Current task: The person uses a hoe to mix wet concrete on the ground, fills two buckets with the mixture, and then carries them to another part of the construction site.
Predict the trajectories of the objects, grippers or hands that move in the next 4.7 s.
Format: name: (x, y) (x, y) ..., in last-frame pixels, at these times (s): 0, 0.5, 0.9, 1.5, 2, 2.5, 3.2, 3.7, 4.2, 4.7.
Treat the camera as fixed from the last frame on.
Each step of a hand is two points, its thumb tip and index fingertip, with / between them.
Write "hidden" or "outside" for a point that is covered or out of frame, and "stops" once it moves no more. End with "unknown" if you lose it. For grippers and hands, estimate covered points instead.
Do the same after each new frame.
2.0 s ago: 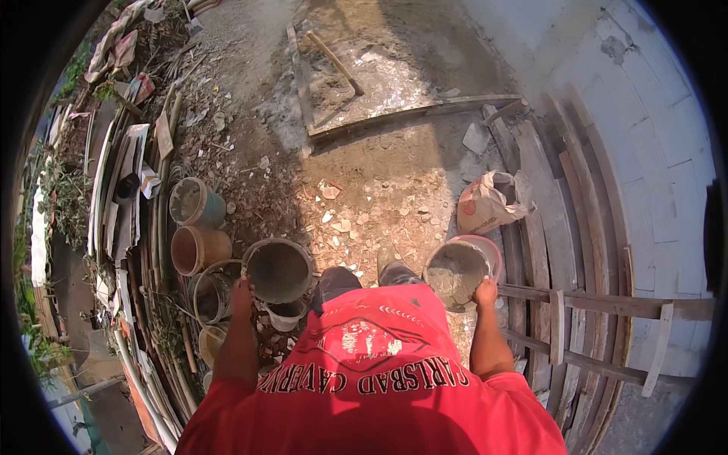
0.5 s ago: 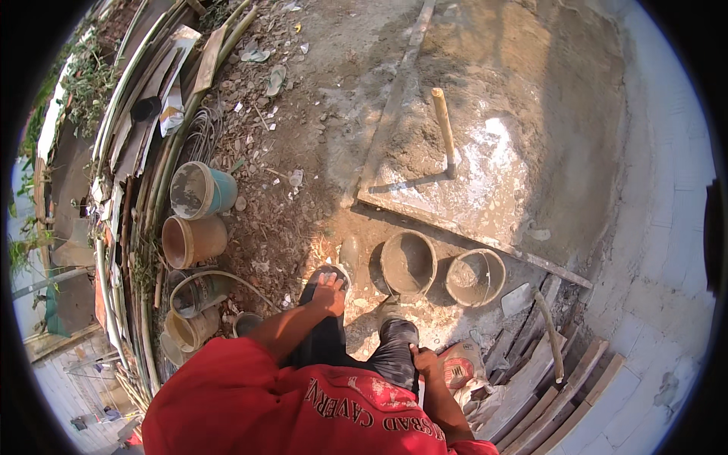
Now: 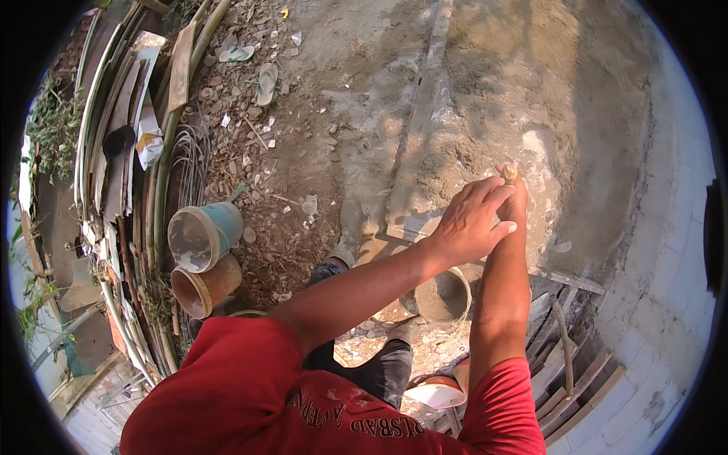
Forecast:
wooden-handled hoe: (510, 175) (434, 229) (462, 237) (436, 184) (473, 242) (429, 215) (446, 166) (465, 151) (458, 174) (478, 228)
left hand: (497, 229)/(499, 196) (382, 261)/(381, 252) (373, 285)/(370, 274) (438, 288)/(424, 284) (471, 358)/(466, 357) (443, 321)/(438, 317) (437, 272)/(429, 270) (419, 250)/(412, 246) (407, 273)/(399, 268) (393, 178)/(392, 176)
right hand: (504, 173)/(498, 172) (424, 220)/(421, 226) (432, 229)/(439, 233) (425, 194)/(427, 198) (461, 267)/(464, 268) (424, 232)/(426, 235) (434, 182)/(448, 182) (426, 164)/(435, 163) (420, 191)/(426, 190) (440, 234)/(445, 236)

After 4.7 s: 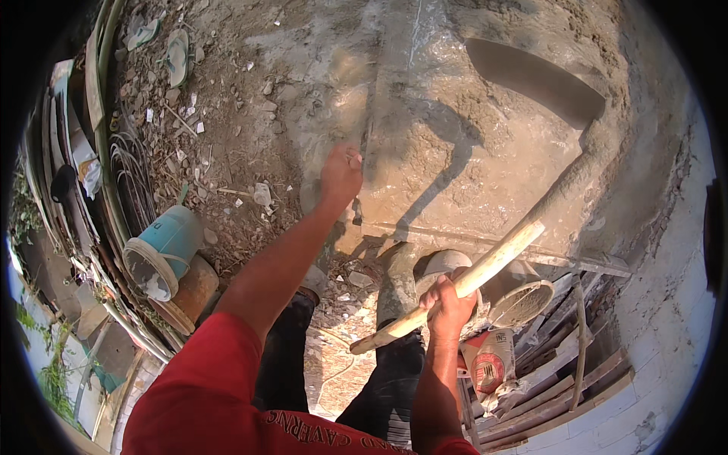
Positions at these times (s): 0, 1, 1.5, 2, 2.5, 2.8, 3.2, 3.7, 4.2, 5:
wooden-handled hoe: (506, 250) (464, 253) (467, 257) (464, 254) stops
left hand: (366, 161)/(366, 154) (376, 64)/(373, 63) (366, 63)/(368, 62) (376, 96)/(371, 95) (400, 85)/(390, 83) (404, 92)/(397, 89) (395, 93)/(391, 91) (397, 60)/(388, 58) (378, 79)/(359, 79) (367, 76)/(367, 76)
right hand: (442, 275)/(449, 278) (422, 265)/(428, 269) (425, 267)/(429, 274) (424, 264)/(428, 274) stops

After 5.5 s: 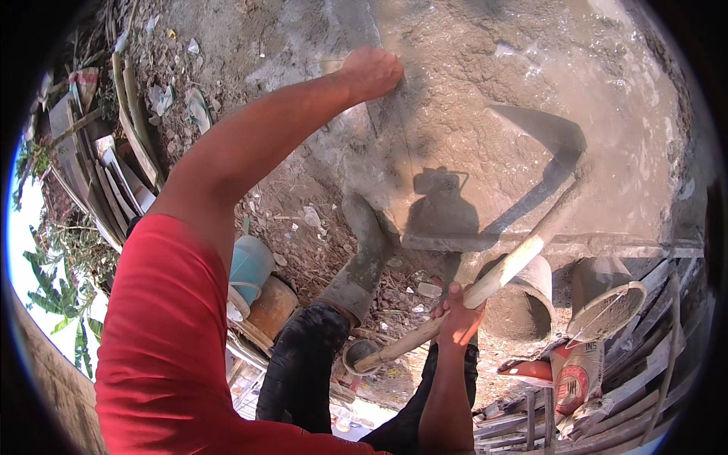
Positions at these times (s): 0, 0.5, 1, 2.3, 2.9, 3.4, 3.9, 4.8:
wooden-handled hoe: (512, 265) (510, 263) (538, 316) (327, 208) (309, 236) (335, 265) (418, 235) (574, 293)
left hand: (378, 66)/(376, 67) (282, 111)/(281, 107) (357, 396)/(368, 361) outside (423, 397)/(426, 396) outside outside/(541, 425) (296, 360)/(300, 359)
right hand: (453, 282)/(463, 291) (461, 282)/(464, 293) (467, 329)/(491, 324) (363, 219)/(389, 219) (331, 240)/(348, 233) (379, 268)/(401, 264) (438, 281)/(465, 272) (579, 348)/(600, 327)

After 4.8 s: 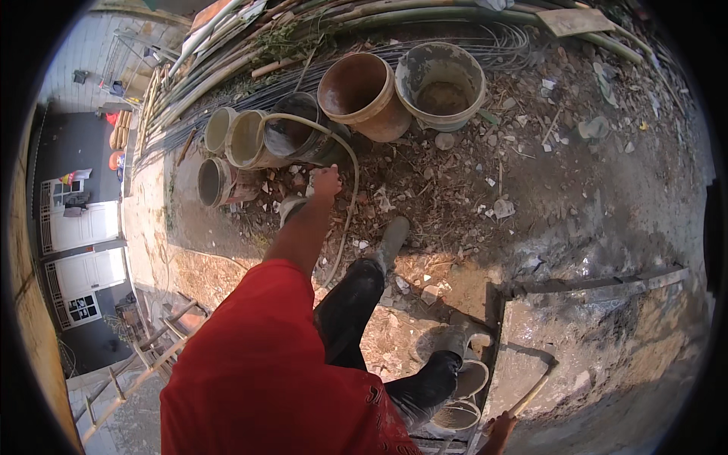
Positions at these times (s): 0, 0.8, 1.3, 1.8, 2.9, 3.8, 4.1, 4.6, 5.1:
wooden-handled hoe: (528, 397) (535, 366) (539, 370) (540, 370) (541, 393) (535, 363) (521, 370) (526, 384) (534, 376)
yellowish water hose: (339, 139) (322, 118) (218, 185) (334, 160) (501, 238) stops
left hand: (346, 165)/(347, 171) (297, 101)/(304, 104) (204, 145)/(212, 140) (286, 130)/(288, 130) (482, 371)/(486, 360) (462, 420)/(461, 405) (446, 414)/(446, 400) (449, 441)/(448, 425) (455, 432)/(455, 419)
right hand: (509, 413)/(512, 414) (515, 383)/(514, 385) (519, 379)/(521, 381) (510, 387)/(517, 393) (536, 380)/(533, 381) (523, 365)/(520, 366) (512, 369)/(509, 370) (512, 390)/(512, 392) (519, 381)/(518, 382)

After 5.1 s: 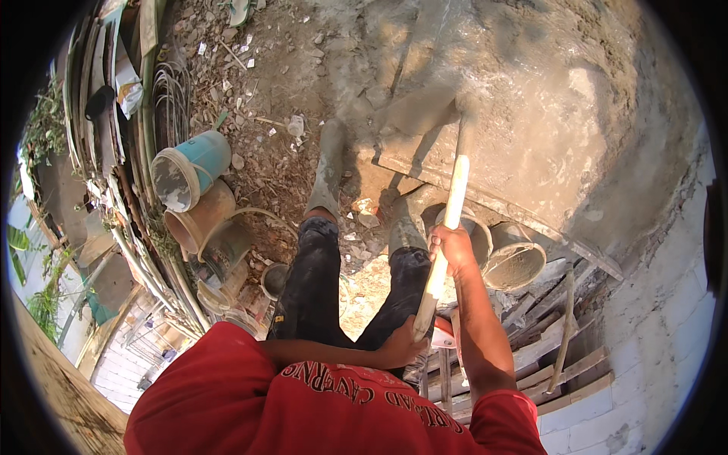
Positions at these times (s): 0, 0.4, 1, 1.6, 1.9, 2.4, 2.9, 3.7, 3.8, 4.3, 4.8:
wooden-handled hoe: (456, 196) (431, 203) (444, 205) outside (527, 32) (536, 113) (508, 159) (515, 105) (510, 138) (596, 81) (517, 165)
left hand: (425, 340)/(418, 325) (405, 344)/(401, 330) (413, 342)/(399, 326) (450, 89)/(438, 74) (515, 159)/(500, 143) (460, 255)/(460, 234) (495, 298)/(498, 291) (468, 240)/(473, 239) (460, 283)/(461, 283) (512, 145)/(506, 139) (420, 290)/(409, 285)
right hand: (432, 229)/(435, 229) (409, 236)/(414, 233) (422, 229)/(422, 233) outside (515, 42)/(517, 49) (513, 131)/(523, 140) (491, 187)/(500, 186) (495, 125)/(500, 130) (499, 167)/(503, 165) (576, 79)/(574, 87) (499, 187)/(498, 189)

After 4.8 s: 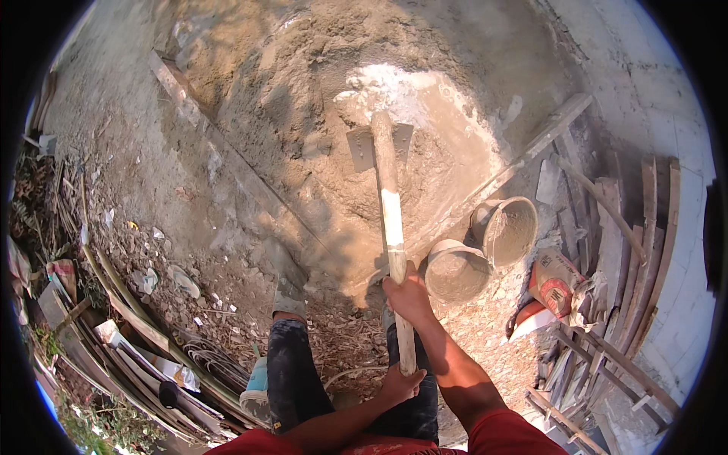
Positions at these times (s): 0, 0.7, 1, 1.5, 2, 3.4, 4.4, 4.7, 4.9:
wooden-handled hoe: (392, 227) (387, 193) (409, 230) (393, 163) (461, 179) (384, 180) (553, 292) (519, 279) (538, 265)
left hand: (426, 364)/(417, 367) (409, 320)/(403, 324) (391, 362)/(386, 363) (363, 286)/(357, 284) (376, 296)/(370, 284) (364, 283)/(355, 288) (462, 391)/(455, 375) (399, 327)/(399, 309) (429, 337)/(426, 319)
right hand: (388, 270)/(398, 261) (386, 222)/(397, 217) (389, 273)/(397, 268) (375, 187)/(385, 189) (432, 204)/(433, 204) (375, 175)/(376, 180) (537, 285)/(532, 287) (498, 273)/(499, 277) (516, 261)/(516, 264)

